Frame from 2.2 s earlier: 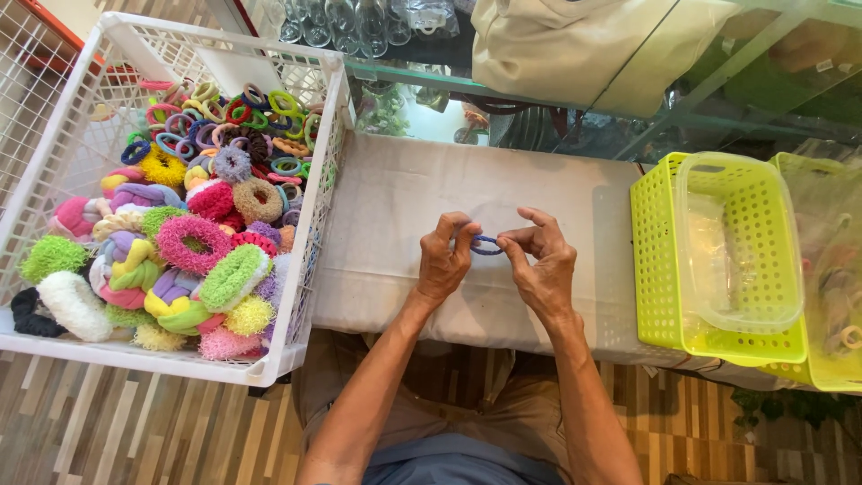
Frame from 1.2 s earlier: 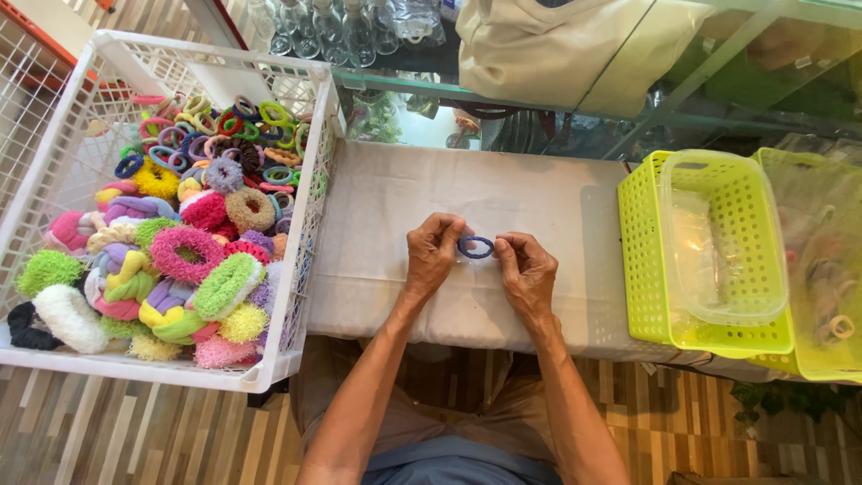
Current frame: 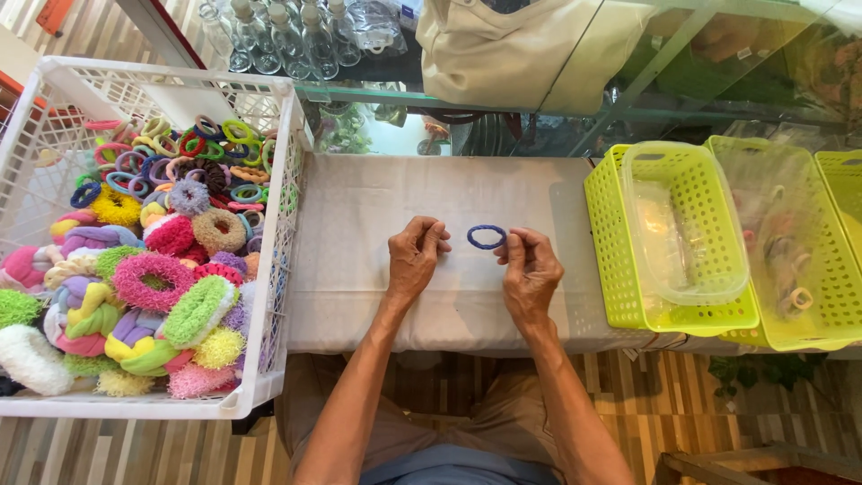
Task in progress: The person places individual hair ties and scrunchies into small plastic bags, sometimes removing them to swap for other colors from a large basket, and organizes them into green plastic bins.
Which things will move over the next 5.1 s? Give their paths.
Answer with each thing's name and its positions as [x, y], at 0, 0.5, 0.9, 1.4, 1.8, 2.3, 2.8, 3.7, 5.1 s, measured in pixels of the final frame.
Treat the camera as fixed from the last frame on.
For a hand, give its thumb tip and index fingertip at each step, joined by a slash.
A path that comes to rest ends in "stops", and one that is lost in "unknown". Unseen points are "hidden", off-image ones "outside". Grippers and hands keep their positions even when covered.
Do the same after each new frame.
blue hair tie in a clear bag: [486, 236] [579, 212] [785, 223] [802, 280] [792, 288] [778, 284] [774, 288] [762, 280] [800, 294]
left hand: [441, 222]/[443, 228] [465, 241]/[454, 231] [465, 243]/[456, 232] [467, 245]/[457, 239] [468, 244]/[458, 237] [466, 244]/[457, 236] [534, 268]/[532, 239] [725, 362]/[744, 312] [717, 284]/[710, 265]
right hand: [511, 237]/[511, 230] [615, 215]/[619, 209] [842, 223]/[839, 219] [858, 284]/[851, 281] [763, 287]/[814, 271] [746, 325]/[801, 271] [734, 315]/[778, 281] [714, 308]/[779, 265] [737, 234]/[750, 220]

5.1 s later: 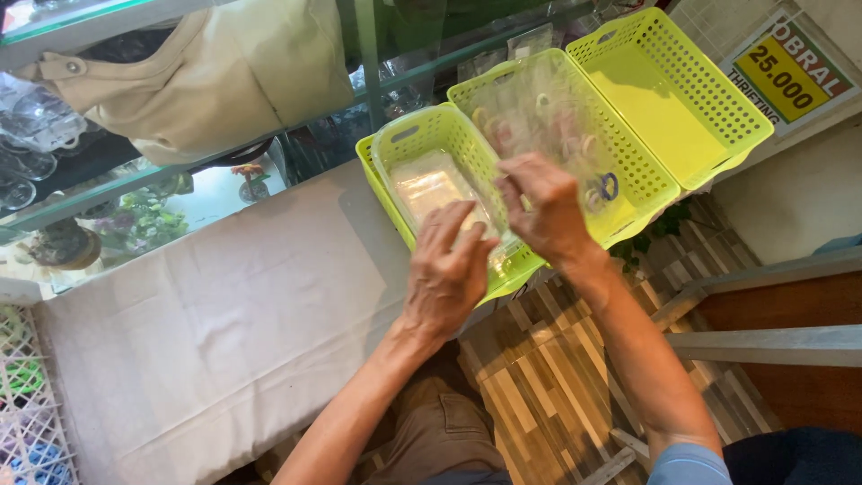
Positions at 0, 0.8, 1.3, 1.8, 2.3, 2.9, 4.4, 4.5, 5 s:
small clear plastic bag: hidden [465, 224] [411, 206] [257, 301] [254, 340] [234, 341] [231, 360] [235, 359] [245, 366]
left hand: [499, 244]/[485, 228] [368, 284]/[359, 274] [357, 281]/[339, 263] [254, 303]/[249, 289] [230, 331]/[224, 325] [214, 327]/[208, 329] [239, 344]/[224, 345] [240, 344]/[226, 343] [246, 351]/[236, 336]
right hand: [502, 179]/[503, 162] [467, 203]/[478, 204] [412, 211]/[414, 187] [271, 331]/[268, 284] [258, 322]/[269, 287] [257, 329]/[232, 317] [227, 336]/[222, 332] [228, 337]/[227, 332] [229, 352]/[235, 344]

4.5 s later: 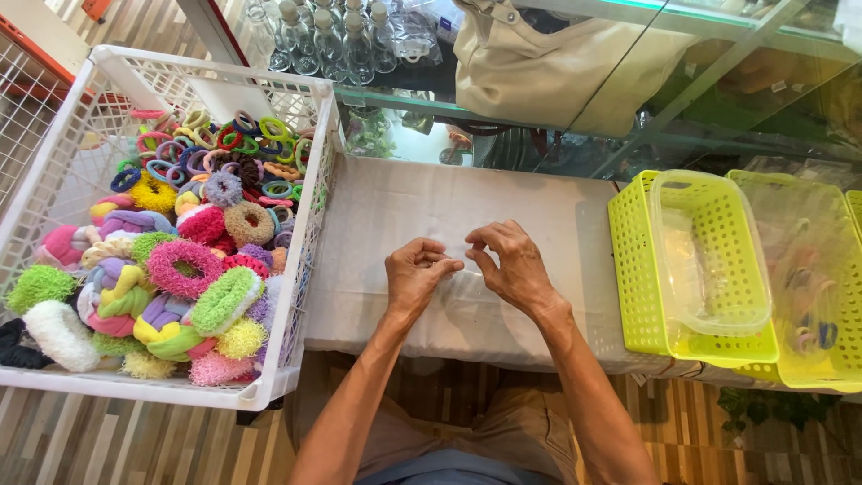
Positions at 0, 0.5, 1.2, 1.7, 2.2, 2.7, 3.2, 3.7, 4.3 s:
left hand: [458, 259]/[446, 251] [459, 267]/[455, 251] [472, 277]/[463, 241] [464, 262]/[443, 248] [451, 251]/[439, 235] [324, 207]/[319, 203] [212, 179]/[212, 148] [234, 180]/[226, 150] [217, 173]/[222, 152]
right hand: [472, 249]/[474, 245] [468, 259]/[470, 256] [454, 260]/[458, 250] [471, 246]/[470, 226] [473, 251]/[480, 228] stops

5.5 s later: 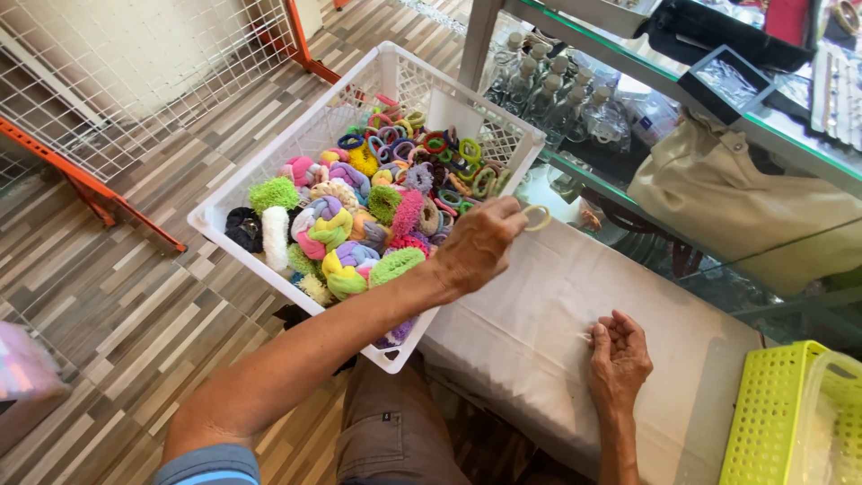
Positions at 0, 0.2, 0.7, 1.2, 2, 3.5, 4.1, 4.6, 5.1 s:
small clear plastic bag: [586, 337] [588, 339] [588, 330] [604, 345] [610, 349] [593, 340] [590, 340] [589, 334] [598, 329]
pale yellow hair tie: [535, 217] [571, 252] [573, 300] [598, 321] [623, 336] [623, 312] [613, 319] [604, 320] [615, 323]
left hand: [505, 229]/[520, 225] [539, 264]/[552, 262] [550, 313]/[555, 313] [584, 332]/[592, 327] [603, 318]/[604, 301] [603, 318]/[604, 304] [602, 314]/[605, 302] [601, 306]/[606, 304] [602, 306]/[606, 298]
right hand: [599, 327]/[612, 312] [597, 327]/[612, 312] [597, 324]/[616, 310] [627, 336]/[626, 331] [634, 337]/[634, 330] [638, 319]/[643, 315] [624, 324]/[626, 315] [610, 336]/[614, 320] [612, 330]/[616, 321]

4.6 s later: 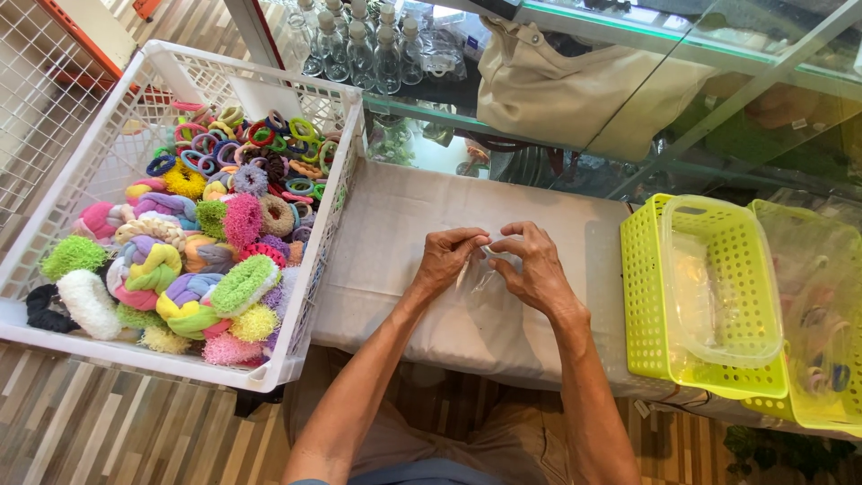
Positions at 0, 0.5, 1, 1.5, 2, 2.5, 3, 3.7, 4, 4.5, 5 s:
small clear plastic bag: [480, 269] [487, 262] [487, 263] [490, 254] [492, 253] [482, 254] [479, 248] [477, 248] [482, 254] stops
pale yellow hair tie: [488, 251] [498, 249] [493, 253] [491, 250] [499, 254] [492, 264] [479, 250] [477, 249] [482, 262] [481, 272] [481, 271]
left hand: [482, 239]/[487, 236] [483, 239]/[486, 230] [486, 239]/[492, 234] [483, 237]/[488, 228] [474, 235]/[482, 226] [465, 237]/[476, 227] [446, 226]/[451, 211] [460, 241]/[466, 230] [468, 251]/[470, 236] [471, 259]/[471, 249] [465, 257]/[466, 249]

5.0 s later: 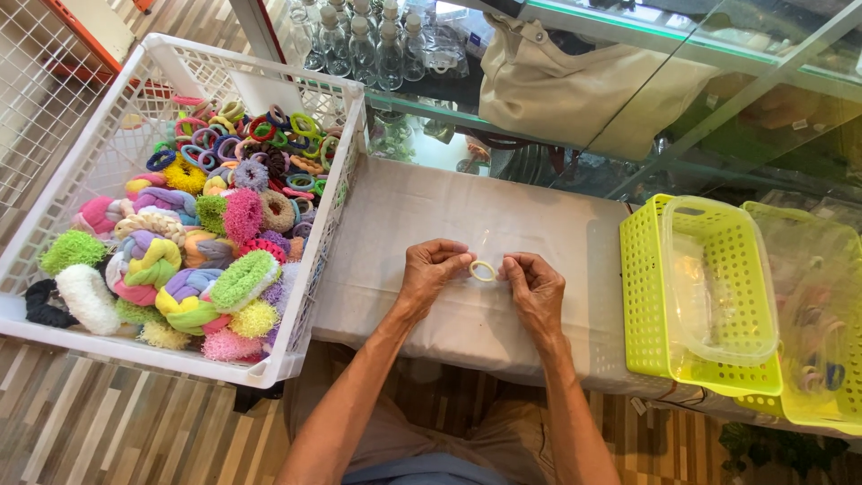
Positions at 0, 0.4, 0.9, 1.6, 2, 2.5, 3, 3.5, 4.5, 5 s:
small clear plastic bag: [485, 257] [484, 263] [486, 264] [487, 261] [494, 255] [520, 254] [576, 258] [664, 272] [787, 372] [781, 369]
pale yellow hair tie: [483, 271] [482, 280] [482, 278] [483, 276] [494, 273] [521, 275] [573, 282] [658, 292] hidden hidden
left hand: [467, 257]/[468, 249] [467, 259]/[466, 248] [468, 266]/[467, 248] [467, 264]/[466, 250] [466, 258]/[467, 247] [470, 264]/[470, 250] [473, 266]/[472, 253] [497, 271]/[495, 259] [501, 276]/[504, 265] [501, 277]/[504, 265]
right hand: [507, 262]/[506, 258] [506, 268]/[507, 263] [506, 266]/[509, 260] [510, 265]/[512, 259] [525, 262]/[523, 258] [549, 260]/[550, 255] [612, 267]/[613, 262] [709, 282]/[708, 278] [766, 358]/[807, 355] [762, 356]/[798, 353]

